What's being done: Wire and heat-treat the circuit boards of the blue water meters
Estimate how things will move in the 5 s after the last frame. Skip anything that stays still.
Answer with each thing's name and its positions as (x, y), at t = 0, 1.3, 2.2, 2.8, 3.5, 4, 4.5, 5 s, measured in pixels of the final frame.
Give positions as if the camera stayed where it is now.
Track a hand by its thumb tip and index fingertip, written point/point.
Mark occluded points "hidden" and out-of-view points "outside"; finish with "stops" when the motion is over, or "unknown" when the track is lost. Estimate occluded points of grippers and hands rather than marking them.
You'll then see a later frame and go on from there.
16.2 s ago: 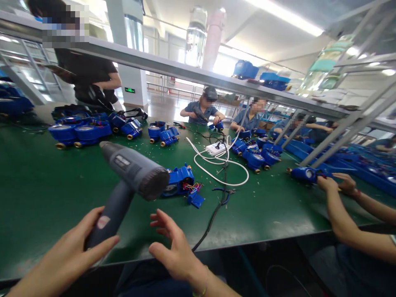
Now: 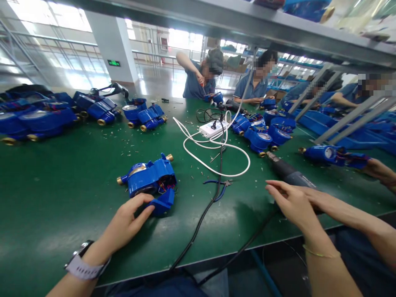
LCD circuit board in blue cover: (161, 204) (141, 210) (130, 217) (131, 218) (129, 217) (125, 216) (121, 219) (123, 216)
thin metal screwdriver: hidden (172, 194) (147, 206) (145, 206) (146, 203) (144, 200) (145, 198) (149, 199)
left hand: (154, 207)/(155, 204) (129, 197)/(136, 202) (126, 203)/(138, 206) (127, 205)/(139, 202) (121, 200)/(116, 221) (118, 196)/(114, 221) (119, 195)/(113, 216) (123, 191)/(121, 209)
right hand: (276, 184)/(268, 183) (181, 201)/(173, 198) (160, 217)/(148, 211) (161, 217)/(150, 210) (161, 208)/(152, 205) (160, 202)/(149, 202) (161, 199)/(148, 202) (168, 202)/(153, 203)

